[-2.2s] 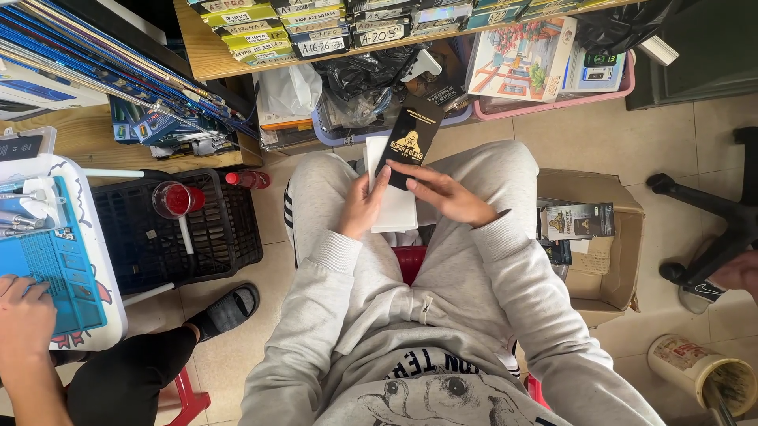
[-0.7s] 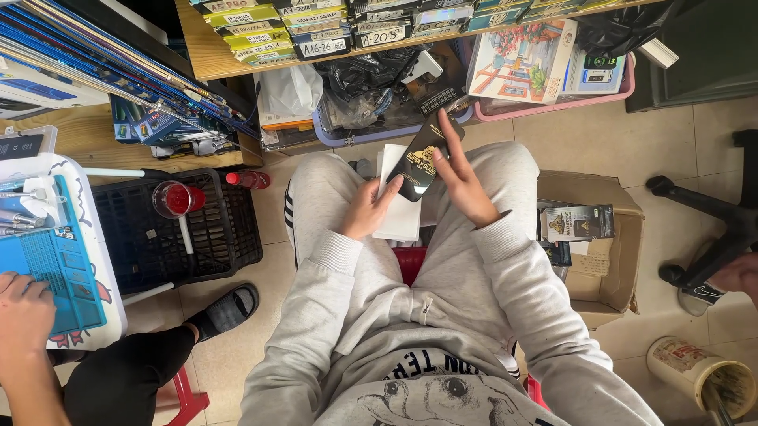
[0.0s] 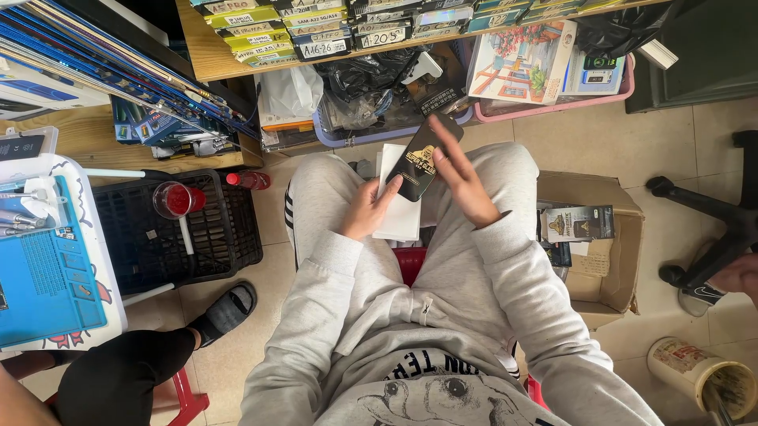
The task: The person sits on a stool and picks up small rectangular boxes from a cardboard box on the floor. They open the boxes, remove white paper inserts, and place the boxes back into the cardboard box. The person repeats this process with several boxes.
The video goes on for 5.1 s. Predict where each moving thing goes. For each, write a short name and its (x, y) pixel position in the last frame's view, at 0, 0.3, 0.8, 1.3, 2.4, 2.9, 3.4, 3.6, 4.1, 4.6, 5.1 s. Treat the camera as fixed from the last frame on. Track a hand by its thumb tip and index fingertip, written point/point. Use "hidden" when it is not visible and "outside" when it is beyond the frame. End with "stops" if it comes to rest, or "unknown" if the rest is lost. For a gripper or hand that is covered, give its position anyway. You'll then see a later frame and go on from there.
black screen protector with gold gorilla logo: (424, 157) (420, 152) (420, 152) (417, 147) (415, 147) (420, 152) (418, 150) (414, 147) (409, 145) (411, 145) (400, 136)
white paper sleeve: (398, 204) (396, 202) (397, 201) (396, 200) (395, 199) (398, 201) (397, 201) (394, 198) (392, 197) (393, 197) (387, 193)
left hand: (400, 180)/(393, 203) (400, 173)/(395, 198) (401, 172)/(397, 198) (400, 170)/(397, 197) (401, 167)/(396, 196) (399, 174)/(395, 199) (401, 169)/(399, 194) (400, 168)/(401, 193) (394, 165)/(393, 192) (399, 165)/(398, 193) (384, 162)/(392, 185)
right hand: (436, 150)/(431, 118) (418, 169)/(412, 133) (422, 160)/(425, 118) (415, 174)/(405, 142) (411, 179)/(398, 149) (430, 157)/(424, 123) (439, 143)/(442, 103) (424, 161)/(417, 126) (431, 154)/(425, 117) (419, 167)/(414, 130) (405, 183)/(388, 163)

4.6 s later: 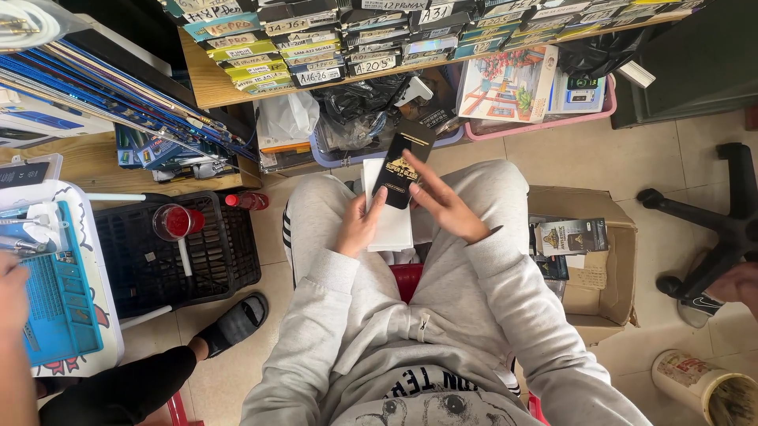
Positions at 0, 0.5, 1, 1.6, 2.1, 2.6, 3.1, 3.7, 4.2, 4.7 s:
black screen protector with gold gorilla logo: (404, 166) (392, 157) (405, 171) (404, 168) (406, 171) (406, 171) (405, 167) (407, 168) (419, 178) (409, 171)
right hand: (412, 186)/(406, 152) (399, 202)/(382, 183) (425, 171)/(426, 131) (419, 174)/(415, 138) (424, 170)/(432, 127) (423, 175)/(421, 140) (408, 188)/(395, 165) (402, 196)/(385, 179) (431, 168)/(429, 134) (418, 179)/(411, 147)

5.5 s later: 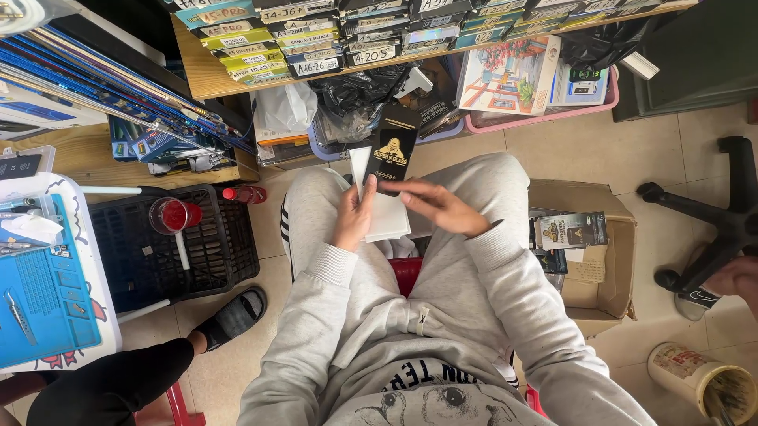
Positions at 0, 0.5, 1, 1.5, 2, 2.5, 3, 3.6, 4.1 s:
black screen protector with gold gorilla logo: (392, 149) (407, 163) (407, 162) (399, 155) (416, 171) (409, 163) (417, 171) (398, 155) (401, 156)
white paper sleeve: (383, 206) (390, 213) (390, 213) (386, 208) (394, 217) (390, 213) (395, 217) (385, 208) (386, 208)
left hand: (375, 175)/(389, 192) (393, 182)/(396, 206) (392, 181)/(395, 204) (383, 176)/(388, 202) (393, 191)/(390, 212) (393, 183)/(392, 207) (394, 192)/(389, 213) (382, 174)/(390, 197) (387, 178)/(391, 203)
right hand: (399, 193)/(380, 184) (419, 173)/(417, 138) (420, 169)/(408, 146) (396, 201)/(382, 171) (436, 155)/(438, 120) (398, 198)/(380, 180) (430, 159)/(436, 122) (407, 186)/(393, 180) (412, 179)/(408, 142)

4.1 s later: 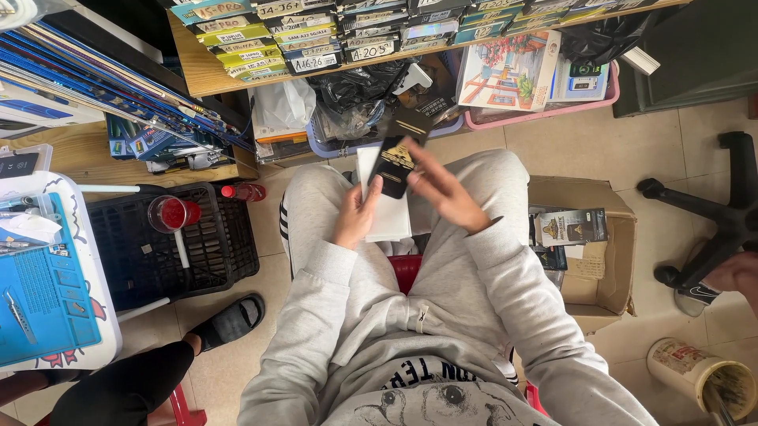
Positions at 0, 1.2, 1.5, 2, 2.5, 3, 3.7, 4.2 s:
black screen protector with gold gorilla logo: (400, 154) (399, 153) (408, 161) (411, 163) (392, 150) (408, 160) (432, 149) (441, 137)
left hand: (386, 176)/(390, 201) (379, 176)/(387, 197) (390, 182)/(389, 205) (394, 185)/(392, 208) (377, 171)/(385, 195) (404, 190)/(393, 203) (393, 184)/(393, 185) (400, 189)/(400, 191)
right hand: (411, 176)/(407, 139) (395, 201)/(380, 176) (410, 174)/(397, 155) (400, 188)/(391, 153) (403, 191)/(383, 180) (407, 170)/(408, 172) (436, 148)/(446, 161) (444, 147)/(451, 133)

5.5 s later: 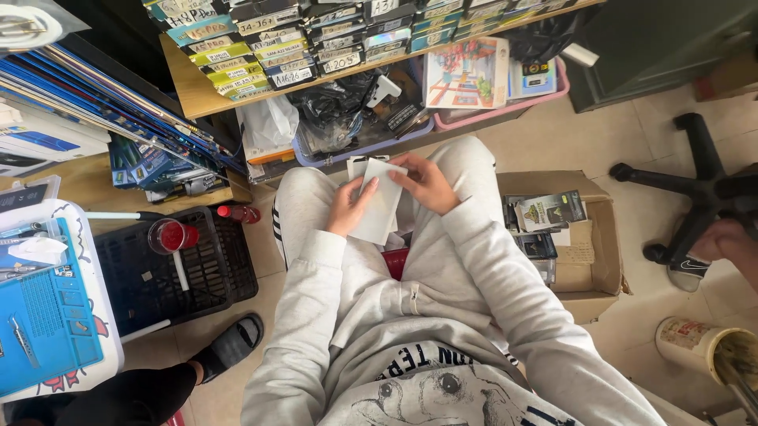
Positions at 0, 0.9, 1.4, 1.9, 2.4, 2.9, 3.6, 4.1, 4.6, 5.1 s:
white paper sleeve: (378, 201) (601, 217) (569, 285) (583, 261) (576, 271) stops
white paper sleeve: (358, 169) (354, 201) (349, 199) (347, 200) (375, 219) (386, 229) (400, 225) (401, 226) (390, 213) (396, 238)
black screen protector with gold warrior figure: hidden hidden hidden hidden hidden hidden hidden (418, 186) (456, 169) (412, 204)
left hand: (384, 180)/(383, 179) (356, 186)/(369, 186) (356, 185)/(363, 177) (353, 191)/(362, 179) (381, 212)/(375, 196) (395, 230)/(370, 198) (413, 240)/(385, 213) (413, 240)/(398, 226) (387, 220)/(387, 218) (396, 227)/(397, 230)
right hand: (385, 172)/(385, 163) (611, 223)/(609, 225) (568, 293)/(564, 291) (579, 277)/(576, 278) (528, 152)/(515, 146) (406, 201)/(406, 190) (413, 192)/(415, 192) (427, 183)/(426, 187) (486, 162)/(479, 155) (425, 183)/(432, 171)

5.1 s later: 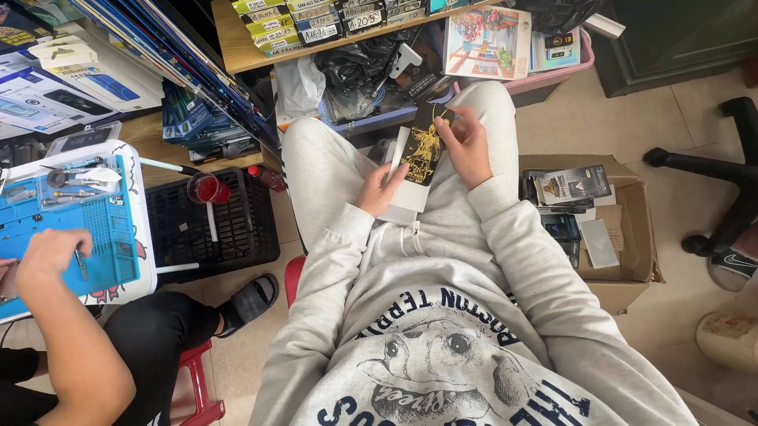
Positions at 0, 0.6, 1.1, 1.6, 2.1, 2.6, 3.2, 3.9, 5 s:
white paper sleeve: (410, 187) (388, 170) (398, 175) (399, 177) (403, 180) (398, 175) (399, 174) (386, 170) (387, 171)
black screen protector with gold warrior figure: (424, 144) (393, 127) (408, 134) (413, 135) (419, 139) (412, 134) (413, 134) (392, 124) (392, 124)
left hand: (409, 167)/(410, 175) (378, 151)/(388, 154) (388, 154)/(398, 161) (391, 155)/(400, 157) (397, 159)/(405, 158) (388, 155)/(396, 153) (389, 154)/(398, 153) (376, 151)/(386, 151) (377, 151)/(386, 150)
right hand: (437, 120)/(444, 110) (397, 154)/(385, 133) (409, 136)/(411, 166) (404, 144)/(400, 110) (413, 130)/(398, 131) (399, 149)/(391, 123) (419, 127)/(407, 116) (393, 164)/(380, 159) (395, 162)/(382, 159)

